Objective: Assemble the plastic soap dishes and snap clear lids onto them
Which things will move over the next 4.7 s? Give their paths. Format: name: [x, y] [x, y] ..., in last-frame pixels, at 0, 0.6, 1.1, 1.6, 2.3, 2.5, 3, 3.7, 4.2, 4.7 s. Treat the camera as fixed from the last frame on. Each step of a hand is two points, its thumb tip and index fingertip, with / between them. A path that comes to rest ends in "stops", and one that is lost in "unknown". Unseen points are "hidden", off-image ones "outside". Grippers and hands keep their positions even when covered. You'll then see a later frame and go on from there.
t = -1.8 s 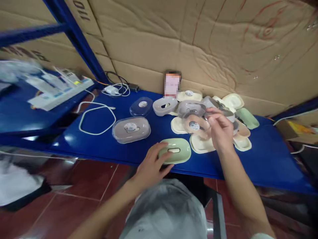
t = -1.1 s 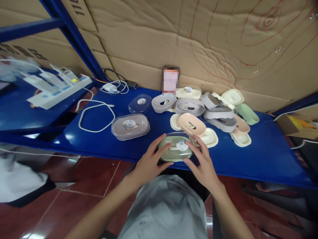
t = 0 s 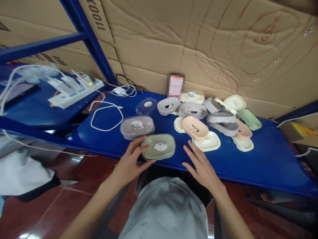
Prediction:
green soap dish: [158, 147] [132, 133] stops
clear lid with sticker: [159, 145] [133, 130] stops
pink slotted soap tray: [195, 127] [196, 128] [207, 136] [188, 148] [185, 147] [185, 148] [186, 147] [187, 148] [188, 147] [178, 150]
cream soap dish base: [207, 141] [205, 141] [204, 147] [187, 158] hidden hidden hidden hidden hidden hidden
clear lid with sticker: [147, 106] [147, 106] [147, 106] [147, 106] [147, 106] [151, 99] [154, 97] [187, 143] [189, 143] [179, 147]
left hand: [153, 158]/[150, 147] [146, 149]/[148, 140] [198, 165]/[199, 151] [170, 157]/[172, 154] [170, 151]/[173, 144] [156, 109]/[155, 99] [156, 96]/[153, 95] [180, 156]/[184, 150] [182, 154]/[187, 150] [171, 159]/[177, 154]
right hand: [185, 163]/[183, 146] [199, 148]/[201, 136] [217, 151]/[213, 143] [201, 162]/[197, 155] [190, 162]/[184, 154] [191, 162]/[184, 154] [191, 161]/[185, 153] [192, 159]/[194, 144] [194, 158]/[200, 145] [188, 164]/[190, 149]

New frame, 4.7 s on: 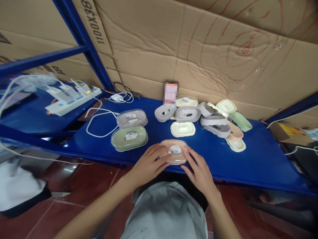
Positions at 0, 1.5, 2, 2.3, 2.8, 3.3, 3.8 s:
pink slotted soap tray: [174, 152] [134, 139] stops
clear lid with sticker: [174, 150] [134, 136] stops
gray slotted soap tray: [188, 114] [182, 145] [176, 150] [176, 150] [176, 152] [176, 150] [178, 155]
cream soap dish base: [183, 129] [175, 156] hidden hidden hidden hidden hidden
clear lid with sticker: [186, 100] [186, 100] [186, 100] [186, 100] [186, 100] [197, 114] [180, 153]
gray slotted soap tray: [165, 112] [165, 112] [165, 112] [165, 113] [178, 131] stops
left hand: [167, 162]/[173, 156] [171, 160]/[174, 152] [169, 160]/[171, 154] [169, 161]/[171, 154] [169, 162]/[171, 156] [168, 159]/[171, 154] [168, 160]/[172, 146]
right hand: [184, 167]/[185, 151] [189, 163]/[183, 154] [179, 139]/[170, 133] [172, 121]/[165, 117] [187, 123]/[184, 114] [208, 113]/[204, 110] [189, 163]/[186, 147]

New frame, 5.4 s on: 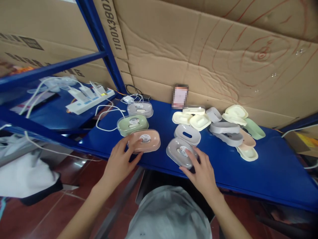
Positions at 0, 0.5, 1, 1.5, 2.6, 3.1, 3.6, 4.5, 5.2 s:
pink slotted soap tray: [144, 141] [115, 144] [121, 139] stops
clear lid with sticker: [145, 138] [115, 139] [116, 136] stops
gray slotted soap tray: [182, 153] [162, 130] [162, 126] stops
clear lid with sticker: [183, 151] [162, 128] [159, 123] stops
gray slotted soap tray: [187, 135] [187, 135] [183, 146] [186, 155] [191, 148] [188, 153] [185, 154] [184, 152] [183, 152]
cream soap dish base: [200, 121] [200, 121] [200, 121] [194, 132] [180, 164] [181, 164] hidden hidden hidden
clear lid with sticker: hidden hidden hidden hidden hidden hidden hidden [217, 136] [203, 134]
left hand: [140, 151]/[143, 139] [117, 153]/[109, 142] [149, 158]/[156, 149] [175, 168]/[175, 153] [179, 157]/[179, 145] [179, 167]/[184, 149] [177, 167]/[182, 156] [175, 163]/[180, 157] [175, 163]/[180, 157]
right hand: [182, 166]/[185, 149] [161, 143]/[166, 128] [192, 145]/[184, 138] [205, 146]/[198, 143] [192, 164]/[189, 152] [192, 166]/[187, 159] [191, 168]/[185, 159] [210, 138]/[209, 134] [217, 135]/[217, 130]

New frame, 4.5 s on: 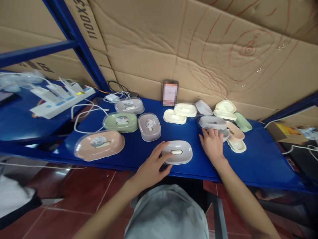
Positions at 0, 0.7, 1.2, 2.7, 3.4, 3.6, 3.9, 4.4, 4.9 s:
gray slotted soap tray: [177, 152] [176, 152] [177, 154] [179, 155] [175, 152] [154, 134] [120, 115] stops
clear lid with sticker: [209, 133] [195, 132] [205, 149] [180, 151] [176, 149] [155, 130] [120, 109] stops
gray slotted soap tray: [212, 122] [212, 122] [212, 122] [212, 122] [212, 122] [212, 122] [212, 122] [199, 136] [178, 143]
gray slotted soap tray: [225, 133] [217, 135] [213, 136] [213, 136] [213, 136] [213, 136] [213, 136] [210, 140] [205, 146]
left hand: [168, 164]/[173, 157] [169, 164]/[173, 157] [172, 169]/[173, 159] [173, 168]/[173, 147] [169, 163]/[168, 145] [150, 147]/[141, 129] [124, 124]/[106, 110] [177, 160]/[179, 143] [168, 156]/[170, 151]
right hand: [202, 134]/[201, 131] [209, 132]/[208, 127] [209, 162]/[215, 153] [183, 165]/[180, 151] [185, 163]/[187, 147] [185, 159]/[186, 143] [188, 155]/[187, 143] [193, 146]/[191, 139] [202, 157]/[201, 149]

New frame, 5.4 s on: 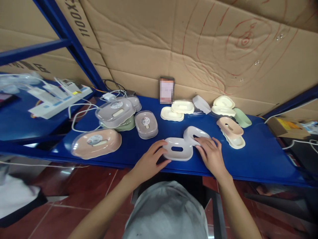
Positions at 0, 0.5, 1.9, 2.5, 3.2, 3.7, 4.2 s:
gray slotted soap tray: [177, 149] [176, 147] [184, 151] [171, 149] [171, 148] [173, 151] [174, 152]
gray slotted soap tray: [196, 137] [197, 127] stops
cream soap dish base: [236, 141] [234, 138] [183, 161] hidden hidden hidden hidden
clear lid with sticker: hidden hidden hidden hidden [186, 107] [173, 147] [175, 147]
pink slotted soap tray: [230, 127] [229, 127] [216, 142] stops
left hand: [168, 160]/[168, 155] [167, 158]/[170, 154] [169, 163]/[177, 149] [165, 160]/[164, 156] [166, 160]/[164, 157] [168, 162]/[165, 139] [168, 162]/[168, 142]
right hand: [198, 147]/[195, 139] [230, 135]/[239, 128] [186, 165]/[189, 153] [183, 125]/[179, 118] [184, 103]/[185, 101] [181, 155]/[178, 148] [182, 162]/[174, 154]

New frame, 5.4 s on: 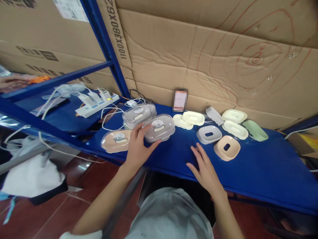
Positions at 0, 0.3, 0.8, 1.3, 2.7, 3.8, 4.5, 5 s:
gray slotted soap tray: [159, 129] [153, 134] [156, 147] [156, 142] stops
clear lid with sticker: [158, 125] [153, 131] [156, 144] [156, 139] stops
pink slotted soap tray: [227, 147] [227, 147] [227, 147] [197, 151] [195, 149] [193, 148] [196, 145] [193, 145]
cream soap dish base: [193, 118] [193, 118] [193, 118] [193, 118] [193, 158] [192, 157] hidden hidden
left hand: [158, 140]/[151, 126] [154, 146]/[147, 132] [151, 158]/[149, 144] [183, 178]/[188, 165] [187, 163]/[187, 157] [184, 161]/[187, 156] stops
right hand: [189, 164]/[192, 147] [189, 163]/[188, 151] [196, 160]/[195, 150] [195, 171]/[190, 156] [203, 168]/[198, 158] [198, 163]/[195, 153] [196, 118]/[198, 114] [204, 116]/[201, 111]

